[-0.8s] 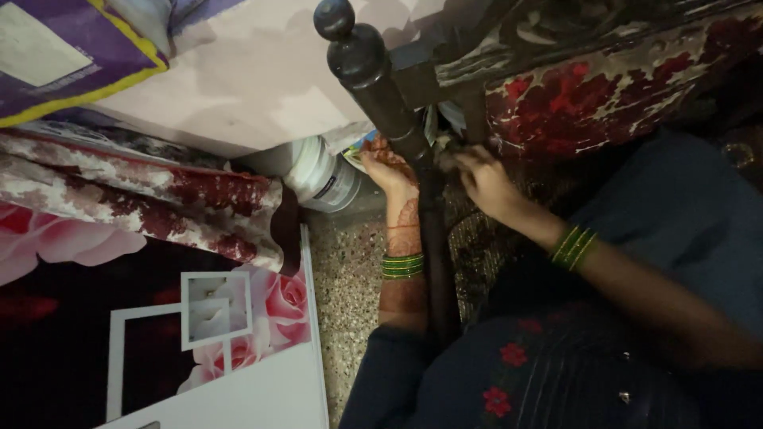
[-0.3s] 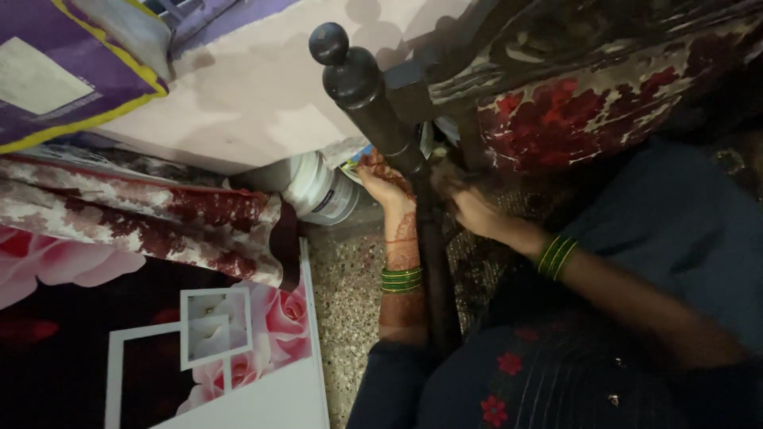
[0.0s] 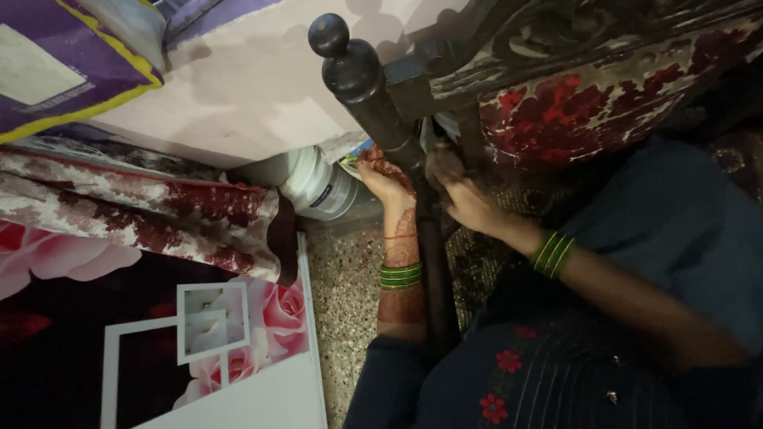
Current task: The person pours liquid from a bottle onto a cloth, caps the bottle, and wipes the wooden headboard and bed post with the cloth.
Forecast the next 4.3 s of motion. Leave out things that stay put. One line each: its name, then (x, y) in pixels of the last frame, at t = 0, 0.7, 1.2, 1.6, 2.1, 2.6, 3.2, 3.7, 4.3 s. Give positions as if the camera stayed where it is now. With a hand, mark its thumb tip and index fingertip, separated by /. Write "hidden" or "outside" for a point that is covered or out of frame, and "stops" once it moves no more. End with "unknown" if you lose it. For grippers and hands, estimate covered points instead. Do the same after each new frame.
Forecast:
brown cloth: (442, 166) (467, 183) (523, 170) (509, 173) (467, 121) (460, 141) (484, 173) (518, 161) (496, 178)
left hand: (360, 157)/(367, 140) (374, 168)/(363, 157) (503, 175)/(508, 154) (479, 167)/(487, 164) (398, 172)/(414, 167) (397, 169)/(415, 168) (440, 166)/(452, 166) (475, 164)/(479, 164) (474, 175)/(475, 165)
right hand: (447, 197)/(432, 167) (484, 186)/(465, 162) (550, 174)/(543, 149) (513, 193)/(520, 163) (478, 149)/(462, 127) (481, 165)/(465, 143) (498, 169)/(493, 144) (577, 146)/(570, 128) (529, 177)/(530, 150)

